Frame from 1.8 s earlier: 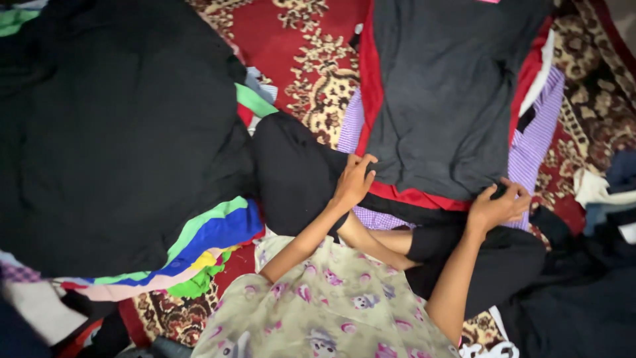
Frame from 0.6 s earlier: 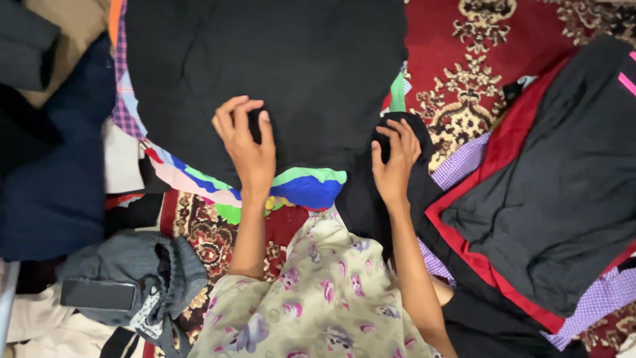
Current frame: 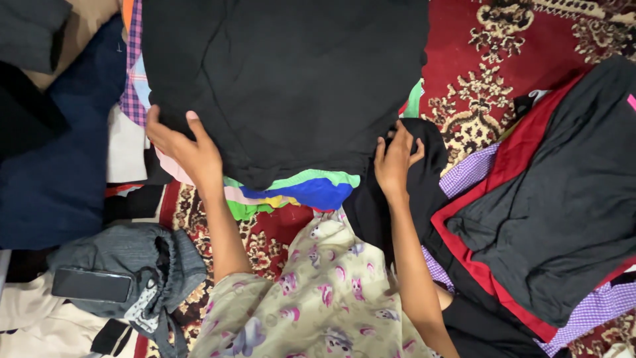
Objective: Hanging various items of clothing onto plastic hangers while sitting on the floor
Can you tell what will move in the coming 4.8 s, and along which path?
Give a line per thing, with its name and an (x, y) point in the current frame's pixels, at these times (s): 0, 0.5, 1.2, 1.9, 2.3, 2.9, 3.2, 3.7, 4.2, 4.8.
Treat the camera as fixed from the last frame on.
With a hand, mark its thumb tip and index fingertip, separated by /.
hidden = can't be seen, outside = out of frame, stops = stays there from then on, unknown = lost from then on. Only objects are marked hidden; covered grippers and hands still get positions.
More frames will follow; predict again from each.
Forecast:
black long-sleeved shirt: (286, 85) (282, 88) (293, 84) (302, 85) (310, 83) (315, 79) (314, 76) (351, 86) (364, 90) (403, 115)
left hand: (190, 115)/(157, 105) (156, 119)/(154, 124) (215, 112)/(203, 109) (188, 117)/(189, 101) (228, 121)/(249, 103) (273, 119)/(265, 122) (314, 138)/(314, 132) (384, 160)/(382, 145) (376, 152)/(385, 145) (435, 143)/(440, 131)
right hand: (382, 139)/(394, 124) (406, 131)/(404, 137) (398, 140)/(401, 133) (458, 139)/(446, 125) (464, 141)/(441, 125) (467, 154)/(447, 140) (493, 175)/(481, 156) (519, 218)/(515, 199) (499, 222)/(477, 210) (497, 237)/(493, 228)

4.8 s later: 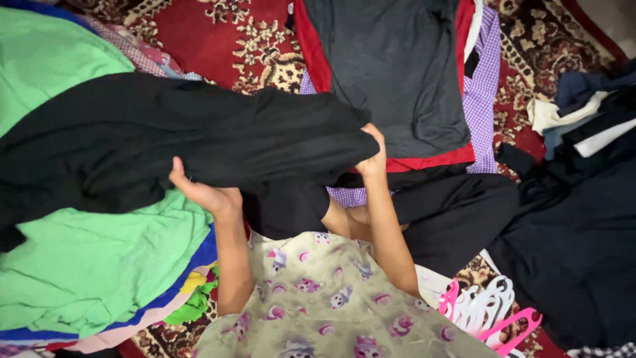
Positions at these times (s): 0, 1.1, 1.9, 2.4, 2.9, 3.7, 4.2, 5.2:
black long-sleeved shirt: (174, 139) (369, 111) (375, 103) (385, 104) (386, 100) (386, 102) (391, 102) (386, 100)
left hand: (166, 154)/(177, 136) (342, 138)/(325, 127) (340, 119)/(318, 109) (302, 98)/(280, 90) (329, 121)/(324, 99) (309, 89)/(307, 87) (295, 112)/(311, 85) (333, 142)/(336, 112)
right hand: (360, 131)/(353, 127) (459, 137)/(452, 134) (465, 130)/(483, 127) (523, 134)/(534, 126) (436, 162)/(454, 149) (505, 135)/(509, 134) (530, 150)/(546, 110) (490, 142)/(487, 136)

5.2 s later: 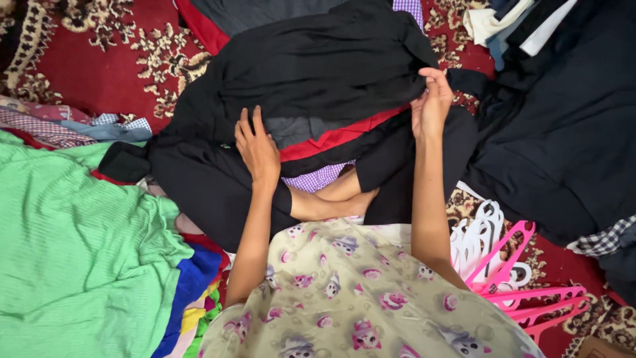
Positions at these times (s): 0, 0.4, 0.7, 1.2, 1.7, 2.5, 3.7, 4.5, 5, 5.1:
black long-sleeved shirt: (313, 70) (319, 70) (316, 87) (305, 90) (302, 76) stops
pink plastic hanger with label: (498, 263) (498, 263) (498, 263) (498, 263) (498, 263) (499, 276) (508, 222) (474, 183) (450, 161) (445, 156)
left hand: (269, 138)/(256, 108) (250, 128)/(248, 120) (266, 171)/(269, 171) (349, 160)/(350, 150) (475, 203)/(492, 193) (480, 241)/(495, 240) (497, 205)/(506, 206) (415, 144)/(423, 132) (378, 145)/(379, 138) (372, 145)/(373, 138)
right hand: (429, 79)/(424, 74) (445, 82)/(446, 72) (445, 109)/(440, 98) (478, 137)/(480, 132) (509, 219)/(514, 216) (490, 255)/(497, 256) (480, 208)/(484, 206) (434, 186)/(435, 178) (448, 156)/(460, 146) (450, 148)/(467, 136)

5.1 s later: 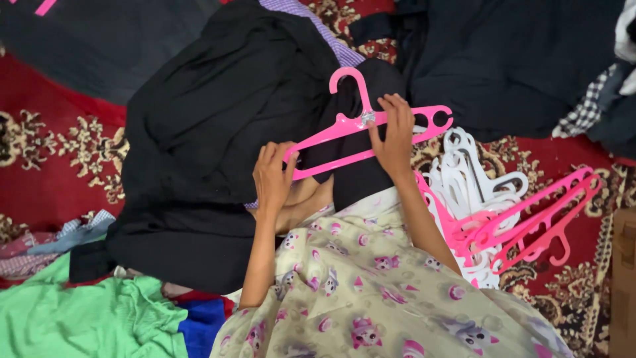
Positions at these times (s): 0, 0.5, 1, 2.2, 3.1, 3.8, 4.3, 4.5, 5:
black long-sleeved shirt: (227, 109) (227, 109) (227, 109) (227, 109) (227, 114) (222, 120) stops
pink plastic hanger with label: (367, 130) (332, 123) (289, 128) (282, 136) (277, 138) (277, 141) (272, 141) (271, 141) (266, 143)
left hand: (297, 153)/(296, 146) (265, 156)/(262, 151) (230, 174)/(226, 171) (184, 113)/(181, 111) (250, 149)/(244, 134) (286, 153)/(270, 143) (308, 169)/(313, 156) (303, 173)/(304, 161) (269, 138)/(254, 138)
right hand: (370, 120)/(378, 102) (339, 108)/(352, 101) (296, 125)/(302, 105) (289, 127)/(289, 113) (289, 129)/(295, 101) (297, 119)/(296, 82) (297, 103)/(289, 88) (294, 107)/(288, 90) (286, 115)/(282, 97)

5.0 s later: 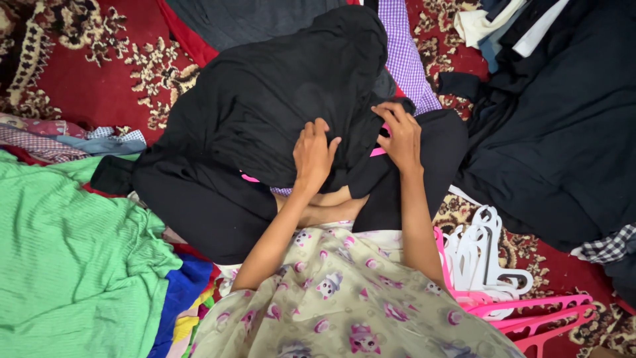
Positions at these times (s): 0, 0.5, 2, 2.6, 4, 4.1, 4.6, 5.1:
black long-sleeved shirt: (288, 101) (285, 99) (292, 116) (280, 117) (286, 117) stops
pink plastic hanger with label: (335, 142) (334, 137) (322, 129) (338, 100) (341, 100) (340, 100) (339, 101) (335, 105)
left hand: (337, 139)/(325, 132) (341, 137)/(341, 134) (303, 142)/(301, 134) (225, 147)/(226, 144) (244, 137)/(229, 135) (241, 135)/(238, 144) (264, 147)/(262, 160) (304, 153)/(295, 157)
right hand: (365, 126)/(371, 109) (367, 120)/(375, 111) (372, 122)/(369, 112) (384, 92)/(385, 78) (381, 93)/(382, 78) (380, 94)/(382, 79) stops

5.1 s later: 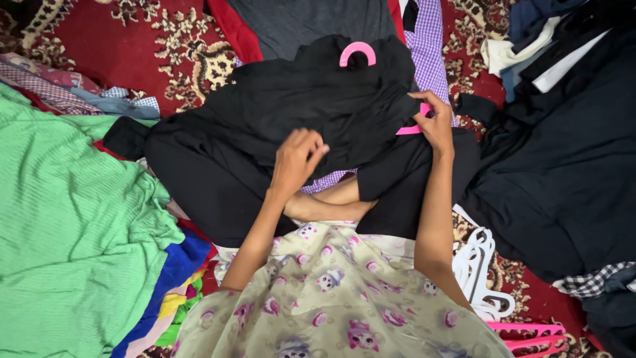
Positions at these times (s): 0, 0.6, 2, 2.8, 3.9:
black long-sleeved shirt: (313, 107) (317, 109) (327, 116) (335, 121) (337, 116)
pink plastic hanger with label: (362, 106) (353, 113) (349, 119) (330, 111) (329, 96)
left hand: (329, 148)/(319, 150) (355, 133)/(355, 134) (323, 116)/(324, 115) (285, 129)/(280, 116) (284, 119)/(281, 105)
right hand: (405, 106)/(409, 92) (399, 111)/(401, 98) (399, 111)/(401, 99) (434, 96)/(434, 90) (418, 99)/(422, 111)

